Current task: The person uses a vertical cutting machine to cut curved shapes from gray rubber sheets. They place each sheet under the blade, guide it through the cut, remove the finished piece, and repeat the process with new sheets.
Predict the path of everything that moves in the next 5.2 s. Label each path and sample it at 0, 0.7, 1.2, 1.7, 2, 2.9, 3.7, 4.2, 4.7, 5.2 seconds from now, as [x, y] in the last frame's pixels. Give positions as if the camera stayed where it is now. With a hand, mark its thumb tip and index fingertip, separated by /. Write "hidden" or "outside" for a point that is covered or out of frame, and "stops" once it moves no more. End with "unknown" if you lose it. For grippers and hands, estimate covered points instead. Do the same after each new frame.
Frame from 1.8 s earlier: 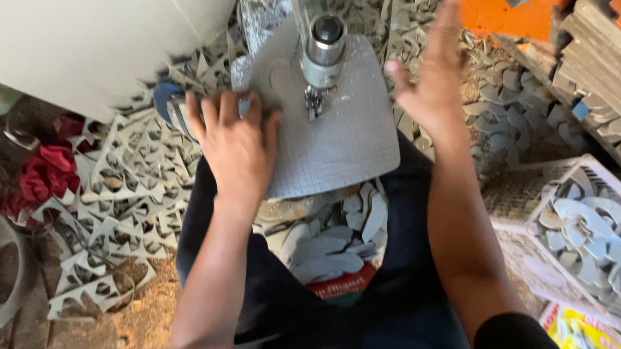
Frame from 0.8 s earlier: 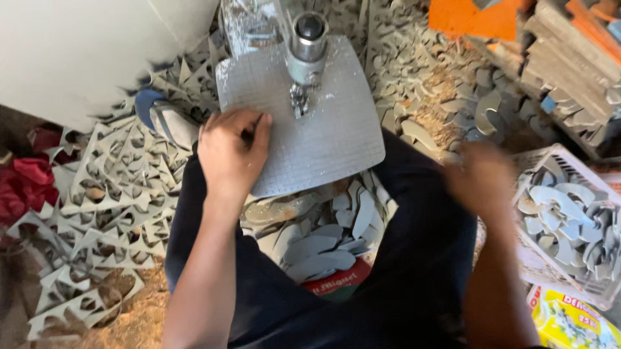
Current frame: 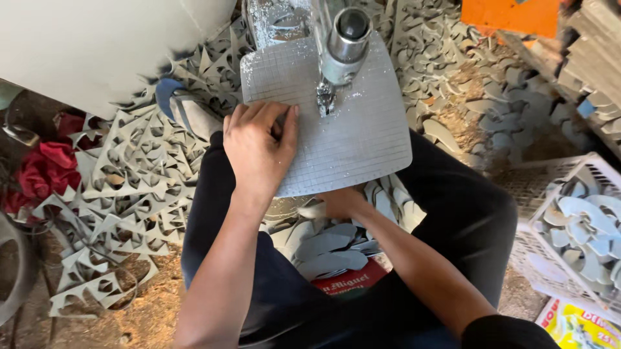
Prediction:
curved gray rubber piece: [315, 209] [357, 146] [343, 145] [340, 135] [340, 136] [336, 124] [335, 123] [332, 119] [328, 117] [324, 114]
left hand: [293, 110]/[287, 117] [343, 176]/[352, 174] [309, 174]/[303, 139] [309, 159]/[304, 142] [308, 159]/[288, 126] [307, 147]/[300, 136] [304, 142]/[298, 130] [302, 136]/[297, 122] [296, 124]/[294, 108] [292, 115]/[292, 97]
right hand: [322, 207]/[313, 192] [350, 187]/[355, 168] [353, 163]/[359, 126] [355, 151]/[362, 119] [353, 151]/[371, 114] [350, 137]/[361, 116] [348, 132]/[361, 113] [347, 132]/[361, 113] [343, 134]/[361, 118] [332, 136]/[358, 120]

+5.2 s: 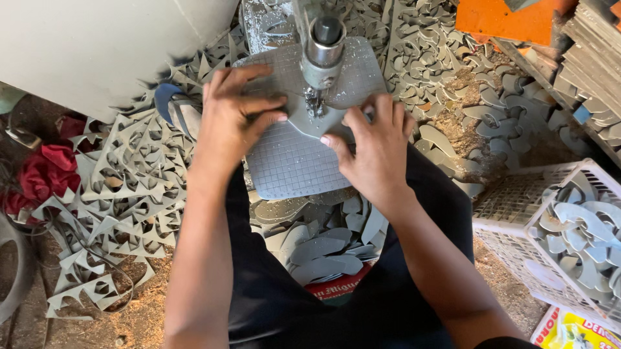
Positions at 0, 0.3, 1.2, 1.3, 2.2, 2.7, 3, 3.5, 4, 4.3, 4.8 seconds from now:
left hand: [284, 119]/[284, 101] [310, 135]/[275, 92] [306, 133]/[290, 82] [306, 131]/[291, 79] [314, 141]/[298, 104] [314, 139]/[303, 98] [310, 138]/[305, 95] [308, 129]/[307, 88] [305, 134]/[291, 85] [309, 143]/[296, 103] [318, 146]/[297, 101]
right hand: [324, 140]/[349, 124] [322, 141]/[353, 115] [332, 155]/[358, 131] [329, 156]/[355, 134] [320, 156]/[348, 136] [327, 160]/[345, 121] [319, 161]/[336, 98] [312, 157]/[336, 100] [307, 152]/[336, 96] [306, 156]/[337, 94] [321, 163]/[340, 94]

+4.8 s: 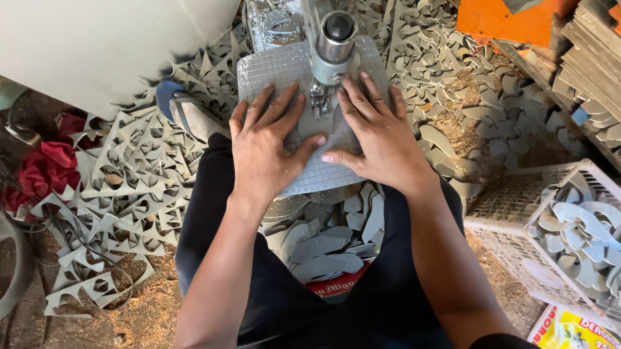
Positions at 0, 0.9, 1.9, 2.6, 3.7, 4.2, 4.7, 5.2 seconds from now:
curved gray rubber piece: [309, 118] [306, 112] [299, 103] [298, 97] [294, 60] [280, 62] [283, 129] [508, 126]
left hand: [321, 144]/[301, 99] [315, 137]/[297, 95] [313, 129]/[302, 100] [311, 123]/[303, 95] [296, 93]/[288, 75] [278, 112]/[271, 96] [311, 194]/[304, 192] [282, 125]/[280, 111]
right hand: [324, 161]/[343, 92] [324, 152]/[346, 91] [344, 122]/[346, 87] [342, 118]/[346, 85] [340, 110]/[344, 84] [348, 129]/[345, 98] [327, 200]/[322, 164] [483, 171]/[520, 145]

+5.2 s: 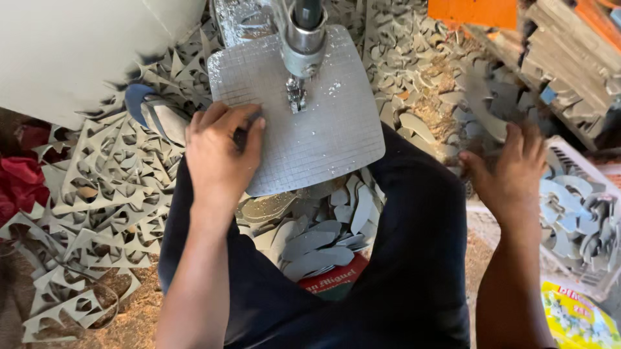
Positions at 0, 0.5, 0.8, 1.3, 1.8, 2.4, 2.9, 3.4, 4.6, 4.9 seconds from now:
curved gray rubber piece: hidden hidden hidden [355, 153] [329, 149] [316, 136] [314, 134] [313, 133] [309, 129] [308, 128]
left hand: [259, 122]/[257, 109] [250, 116]/[235, 86] [254, 117]/[242, 92] [266, 117]/[254, 97] [295, 167]/[292, 146] [299, 154]/[284, 131] [297, 150]/[284, 127] [297, 147]/[285, 124] [289, 138]/[282, 114] [289, 136]/[282, 112]
right hand: [462, 156]/[495, 128] [320, 200]/[312, 176] [311, 184]/[308, 176] [373, 157]/[359, 155] [354, 164]/[361, 139] [339, 157]/[339, 128] [337, 156]/[337, 126] [335, 154]/[337, 125] [325, 148]/[336, 132] [324, 147]/[336, 131]

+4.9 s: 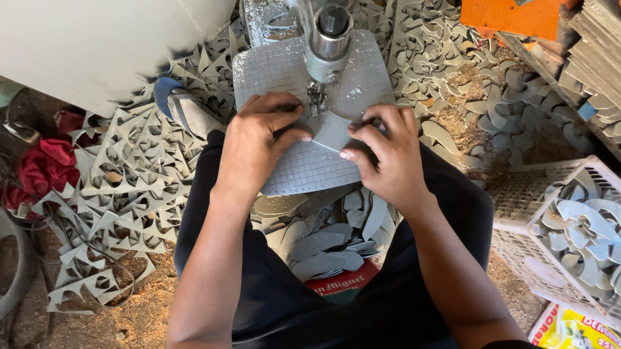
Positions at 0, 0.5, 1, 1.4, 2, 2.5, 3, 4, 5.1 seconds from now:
curved gray rubber piece: [327, 131] [325, 127] [322, 126] [319, 124] [318, 122] [314, 122] [314, 118] [316, 119] [319, 123]
left hand: [307, 138]/[302, 113] [305, 133]/[302, 107] [302, 126]/[301, 99] [299, 123]/[303, 91] [309, 137]/[291, 88] [313, 134]/[293, 86] [311, 130]/[297, 79] [308, 124]/[302, 69] [322, 162]/[300, 91]
right hand: [342, 151]/[355, 135] [340, 149]/[353, 135] [336, 148]/[347, 134] [330, 145]/[341, 132] [326, 141]/[339, 131] [321, 139]/[339, 125] [316, 137]/[336, 119] [306, 141]/[339, 112] [331, 172]/[345, 94]

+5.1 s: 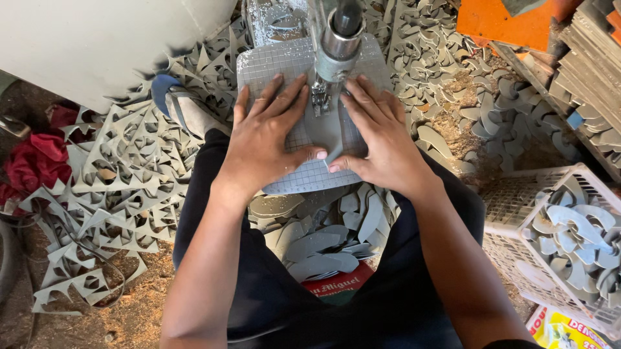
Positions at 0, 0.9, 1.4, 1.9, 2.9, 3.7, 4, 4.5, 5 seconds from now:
curved gray rubber piece: [320, 124] [316, 122] [313, 122] [309, 126] [304, 111] [303, 98] [300, 95] [291, 58] [240, 64]
left hand: [322, 163]/[302, 92] [303, 148]/[311, 85] [295, 144]/[312, 85] [322, 156]/[294, 91] [304, 135]/[294, 102] [299, 119]/[289, 92] [298, 115]/[287, 89] [290, 81]/[270, 66] [218, 91]/[209, 93]
right hand: [330, 172]/[347, 96] [301, 161]/[347, 97] [294, 149]/[342, 99] [329, 158]/[353, 95] [351, 138]/[352, 105] [348, 147]/[351, 114] [346, 148]/[351, 114] [342, 144]/[352, 106] [386, 112]/[385, 88]

